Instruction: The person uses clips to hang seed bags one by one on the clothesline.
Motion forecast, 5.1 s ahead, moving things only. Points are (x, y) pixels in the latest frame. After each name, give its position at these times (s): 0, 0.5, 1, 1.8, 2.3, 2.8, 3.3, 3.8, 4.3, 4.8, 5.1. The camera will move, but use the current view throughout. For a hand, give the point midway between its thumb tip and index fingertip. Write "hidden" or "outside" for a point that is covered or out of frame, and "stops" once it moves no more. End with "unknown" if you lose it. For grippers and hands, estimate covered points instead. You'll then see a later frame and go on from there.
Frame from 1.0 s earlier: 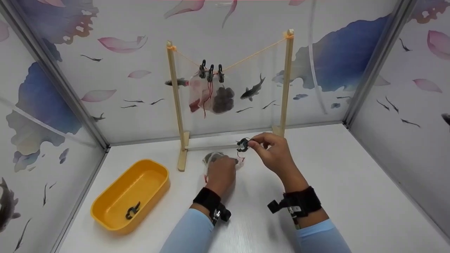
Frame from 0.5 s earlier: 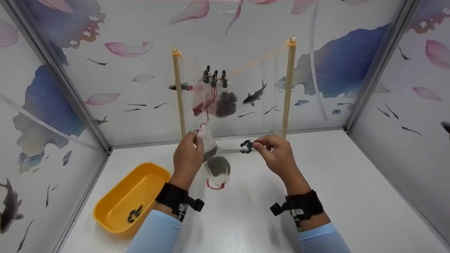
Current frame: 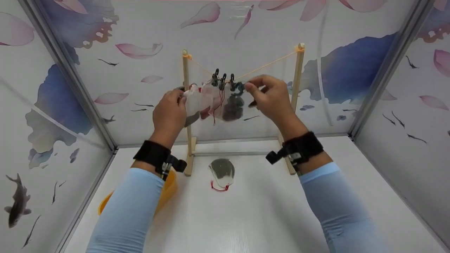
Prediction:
dark green clip: (238, 88) (214, 64) (204, 75) (210, 75) stops
dark green clip: hidden hidden hidden hidden hidden hidden hidden (217, 160) (240, 166) (239, 165) (251, 157)
white mesh bag of dark seeds: (192, 107) (198, 89) (199, 94) (203, 99) stops
left hand: (190, 99) (197, 80) (200, 80) (174, 153) (149, 208) (149, 207) (160, 185) (223, 162) (243, 168) (243, 165) (236, 173)
right hand: (248, 89) (222, 62) (208, 70) (234, 121) (238, 160) (234, 171) (237, 169) (241, 163) (242, 167) (247, 166) (257, 159)

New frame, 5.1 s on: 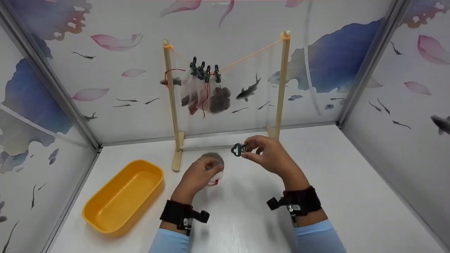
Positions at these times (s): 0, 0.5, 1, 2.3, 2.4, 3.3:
dark green clip: (238, 149) (245, 145) (246, 146) (209, 56) (203, 54) (185, 66)
white mesh bag of green seeds: (213, 163) (212, 166) (210, 166) (164, 92) (168, 90) (172, 88)
left hand: (225, 166) (217, 184) (215, 177) (167, 70) (171, 67) (184, 66)
right hand: (246, 151) (254, 146) (255, 147) (219, 56) (214, 54) (192, 61)

